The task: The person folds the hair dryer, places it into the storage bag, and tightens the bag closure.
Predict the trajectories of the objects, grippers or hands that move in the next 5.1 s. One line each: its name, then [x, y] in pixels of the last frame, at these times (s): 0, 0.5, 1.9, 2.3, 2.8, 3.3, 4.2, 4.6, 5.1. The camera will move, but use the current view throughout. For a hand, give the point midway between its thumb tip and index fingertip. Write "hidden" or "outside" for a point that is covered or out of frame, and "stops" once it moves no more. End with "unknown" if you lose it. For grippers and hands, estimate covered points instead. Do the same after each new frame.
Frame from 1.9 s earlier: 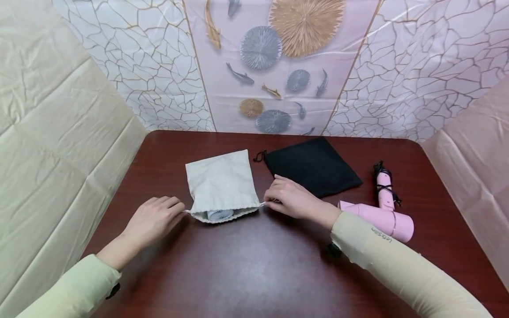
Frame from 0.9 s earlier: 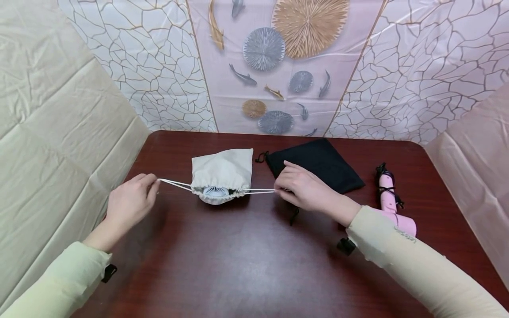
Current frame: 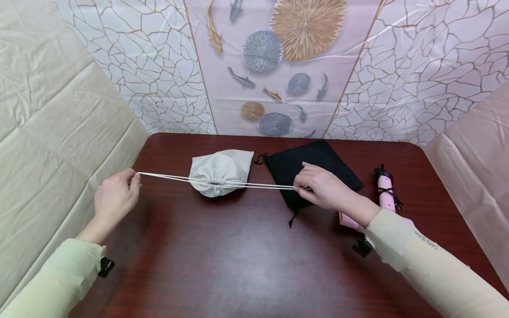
pink folding hair dryer: [387, 208] [387, 208] [387, 208] [387, 208] [387, 208] [387, 208] [387, 208] [393, 230] [384, 227]
left hand: [145, 178] [157, 175] [187, 174] [193, 171] [209, 166] [227, 166] [251, 179] [260, 187] [268, 200]
right hand: [303, 188] [300, 192] [246, 209] [253, 210] [283, 203] [315, 191] [379, 188] [388, 196] [387, 203]

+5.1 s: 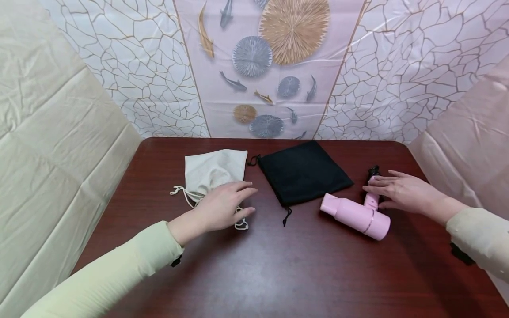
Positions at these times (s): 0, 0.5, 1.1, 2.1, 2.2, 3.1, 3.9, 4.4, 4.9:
pink folding hair dryer: [367, 215] [349, 224] [345, 225] [327, 232] [320, 235] [278, 240] [282, 240] stops
left hand: [261, 199] [265, 204] [266, 207] [267, 208] [265, 209] [255, 227] [272, 234] [277, 239] [279, 240]
right hand: [375, 198] [367, 212] [357, 220] [341, 229] [333, 232] [294, 235] [311, 228] [324, 227] [325, 226]

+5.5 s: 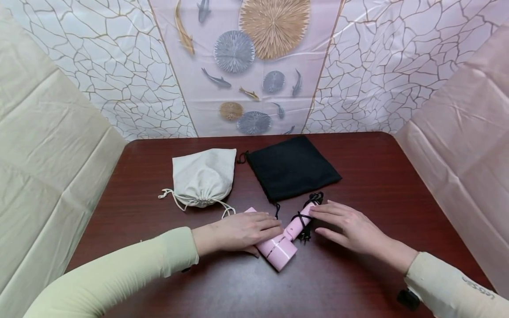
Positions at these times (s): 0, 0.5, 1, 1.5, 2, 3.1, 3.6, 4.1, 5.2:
pink folding hair dryer: [279, 240] [280, 240] [281, 234] [281, 232] [280, 231] [281, 228] stops
left hand: [276, 242] [275, 242] [277, 238] [275, 237] [274, 234] [274, 229] [276, 232] stops
right hand: [317, 220] [320, 217] [317, 203] [317, 193] [313, 197] [317, 189] [312, 184] [306, 178] [297, 174]

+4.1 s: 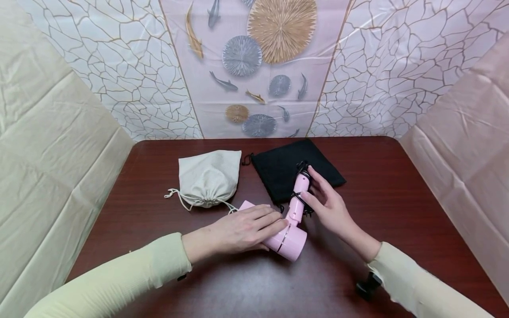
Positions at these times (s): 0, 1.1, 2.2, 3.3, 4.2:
right hand: [310, 180] [302, 176] [293, 183] [286, 185] [276, 192]

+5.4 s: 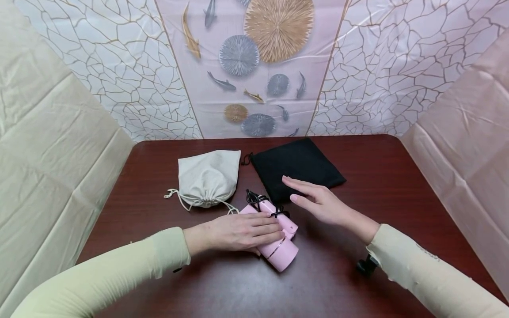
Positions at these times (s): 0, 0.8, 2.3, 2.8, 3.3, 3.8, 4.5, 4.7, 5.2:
pink folding hair dryer: [275, 238] [267, 236] [257, 227] [254, 224] [254, 224] [254, 223] [253, 217] stops
left hand: [277, 244] [269, 241] [256, 226] [258, 224] stops
right hand: [292, 189] [287, 187] [274, 177] [270, 176] [271, 180] [277, 172] [297, 160] [299, 159] [304, 157]

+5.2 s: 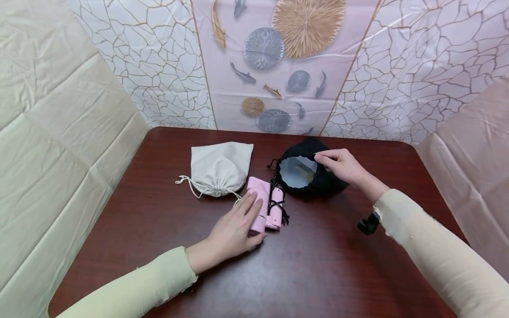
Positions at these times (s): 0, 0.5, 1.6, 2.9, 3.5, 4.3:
pink folding hair dryer: [263, 208] [262, 207] [260, 206] [282, 199] [286, 196] [285, 193]
left hand: [268, 216] [263, 216] [258, 209] [279, 200] [283, 195] [285, 191]
right hand: [319, 157] [322, 157] [319, 162] [312, 174] [311, 178] [309, 183]

